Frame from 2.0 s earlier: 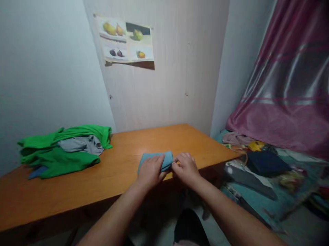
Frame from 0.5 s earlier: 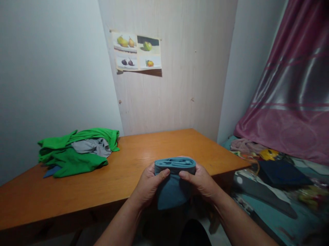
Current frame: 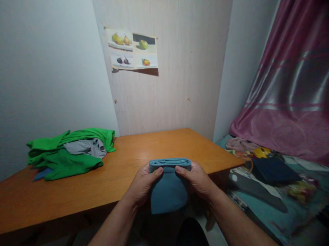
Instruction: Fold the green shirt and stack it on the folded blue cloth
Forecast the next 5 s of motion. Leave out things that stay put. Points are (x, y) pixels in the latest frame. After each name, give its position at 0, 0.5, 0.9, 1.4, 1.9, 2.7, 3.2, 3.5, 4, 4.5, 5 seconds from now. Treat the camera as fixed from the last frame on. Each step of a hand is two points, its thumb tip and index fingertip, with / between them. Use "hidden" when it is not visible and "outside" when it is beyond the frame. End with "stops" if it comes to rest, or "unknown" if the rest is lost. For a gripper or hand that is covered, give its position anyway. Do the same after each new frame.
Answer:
folded blue cloth: (170, 186) (163, 173) (160, 163) (156, 165) (164, 166) (160, 169) stops
left hand: (164, 171)/(167, 165) (155, 156)/(159, 155) (153, 147)/(154, 148) (168, 165)/(171, 159) (160, 157)/(161, 156) (157, 167)/(158, 158) (158, 169)/(158, 162) (147, 153)/(151, 149) (146, 165)/(151, 162) stops
right hand: (178, 169)/(173, 165) (177, 173)/(167, 169) (175, 171)/(171, 169) (184, 163)/(184, 166) (184, 158)/(184, 163) (158, 166)/(164, 157) (161, 169)/(164, 159) (162, 169)/(165, 159) (160, 166)/(164, 158) (154, 168)/(158, 158) (152, 171)/(152, 161)

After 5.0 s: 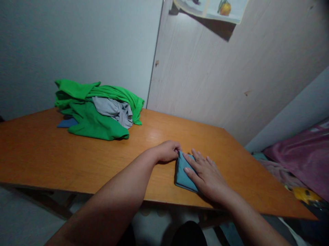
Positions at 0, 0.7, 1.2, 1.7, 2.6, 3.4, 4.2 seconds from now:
folded blue cloth: (192, 172) (192, 172) (191, 172) (191, 173) (193, 172) (197, 172) (200, 172)
left hand: (176, 156)/(180, 156) (177, 156)/(180, 156) (179, 151)/(180, 152) (180, 157)/(181, 155) (187, 177)/(191, 155) (185, 155)/(187, 151) (176, 157)/(183, 155)

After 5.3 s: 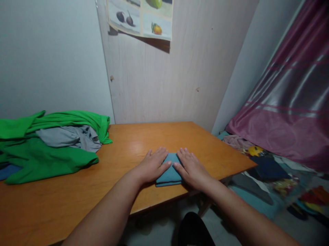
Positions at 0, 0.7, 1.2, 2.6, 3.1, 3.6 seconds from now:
folded blue cloth: (171, 169) (176, 166) (186, 137) (186, 121) stops
left hand: (171, 163)/(169, 153) (161, 147)/(161, 147) (161, 152)/(159, 155) unknown
right hand: (175, 165)/(176, 153) (173, 184)/(174, 179) (186, 145)/(186, 145) (183, 126)/(183, 123) (177, 128)/(179, 124) (180, 126)/(181, 127)

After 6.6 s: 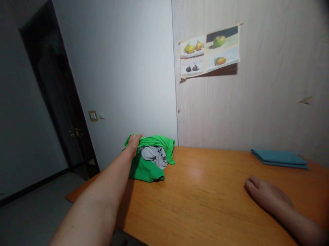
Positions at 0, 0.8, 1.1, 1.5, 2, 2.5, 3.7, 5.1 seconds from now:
bright green shirt: hidden (185, 166) (183, 164) (183, 164) (210, 183) (243, 225) (208, 207) (213, 211)
right hand: (247, 183)/(251, 191) (247, 180)/(249, 188) (247, 179)/(248, 187) (247, 179)/(248, 185) (248, 176)/(250, 185) (240, 184)/(231, 167) (238, 199)/(246, 203) (224, 188)/(219, 185)

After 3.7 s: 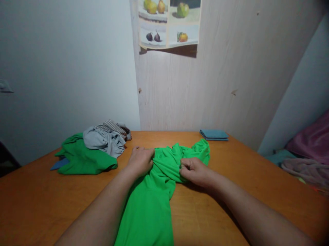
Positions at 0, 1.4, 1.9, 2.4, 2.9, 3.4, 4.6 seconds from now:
bright green shirt: (159, 184) (161, 188) (165, 187) (166, 188) (167, 188) (167, 191) (166, 192)
right hand: (183, 172)/(188, 174) (171, 165)/(169, 164) (175, 161)/(177, 162) (175, 164)/(178, 164) (176, 165)/(177, 165) (176, 165)/(178, 165) (175, 171)/(176, 172)

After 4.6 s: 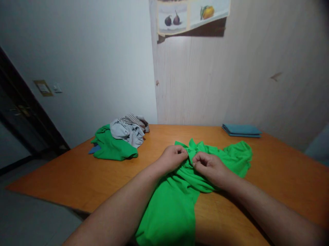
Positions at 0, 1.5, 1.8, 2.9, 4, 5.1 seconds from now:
left hand: (187, 156)/(187, 159) (193, 160)/(189, 161) (193, 161)/(190, 164) (194, 163)/(194, 167) (196, 160)/(192, 161) (195, 158)/(192, 160)
right hand: (193, 165)/(195, 167) (195, 162)/(197, 163) (195, 160)/(196, 162) (196, 160)/(196, 163) (198, 158)/(198, 157) (199, 158)/(199, 158)

